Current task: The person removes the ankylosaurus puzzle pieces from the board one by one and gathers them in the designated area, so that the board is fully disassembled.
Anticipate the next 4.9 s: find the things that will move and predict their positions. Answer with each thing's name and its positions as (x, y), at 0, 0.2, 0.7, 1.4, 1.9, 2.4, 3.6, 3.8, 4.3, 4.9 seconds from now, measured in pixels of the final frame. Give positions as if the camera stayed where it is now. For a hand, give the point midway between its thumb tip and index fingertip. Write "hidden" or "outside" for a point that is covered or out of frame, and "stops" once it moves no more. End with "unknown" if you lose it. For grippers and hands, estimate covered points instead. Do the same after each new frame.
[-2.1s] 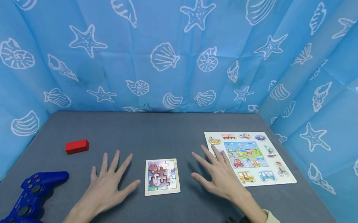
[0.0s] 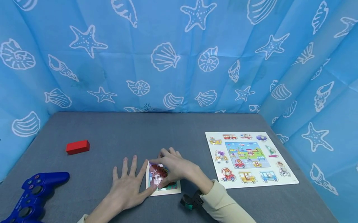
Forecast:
purple and red corner puzzle piece: (154, 167) (154, 167) (154, 167) (154, 166) (154, 166) (154, 165) (156, 162) (162, 157) (176, 151) (179, 151)
right hand: (156, 175) (156, 174) (155, 170) (154, 169) (153, 169) (153, 168) (158, 162) (164, 157) (178, 151) (180, 152)

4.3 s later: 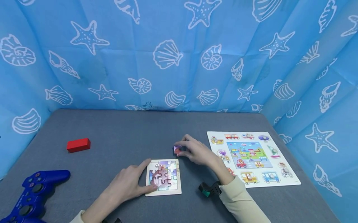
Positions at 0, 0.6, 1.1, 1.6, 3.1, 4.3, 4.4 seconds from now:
right hand: (179, 150) (182, 151) (182, 151) (183, 150) (159, 170) (161, 167) (162, 167)

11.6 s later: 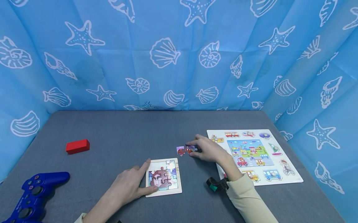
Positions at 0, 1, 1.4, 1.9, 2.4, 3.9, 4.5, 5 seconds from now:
right hand: (191, 150) (177, 154) (168, 166) (167, 168) (171, 167) (172, 168) (172, 165) (172, 165)

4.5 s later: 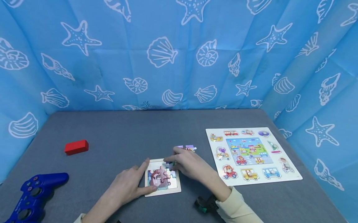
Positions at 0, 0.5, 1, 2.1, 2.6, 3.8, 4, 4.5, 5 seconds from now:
lavender and green corner puzzle piece: (171, 165) (170, 164) (169, 165) (172, 161) (183, 153) (200, 148) stops
right hand: (171, 165) (171, 164) (172, 164) (174, 158) (187, 148) (204, 147) (204, 147) (204, 147) (199, 147)

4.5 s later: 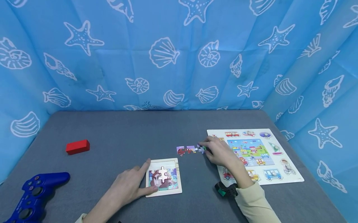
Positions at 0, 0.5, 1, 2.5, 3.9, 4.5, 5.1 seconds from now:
blue and dark red edge puzzle piece: (153, 175) (153, 175) (153, 175) (153, 175) (154, 170) (155, 172) (164, 170)
right hand: (206, 148) (200, 147) (180, 157) (156, 180) (153, 173) (153, 175) (163, 173)

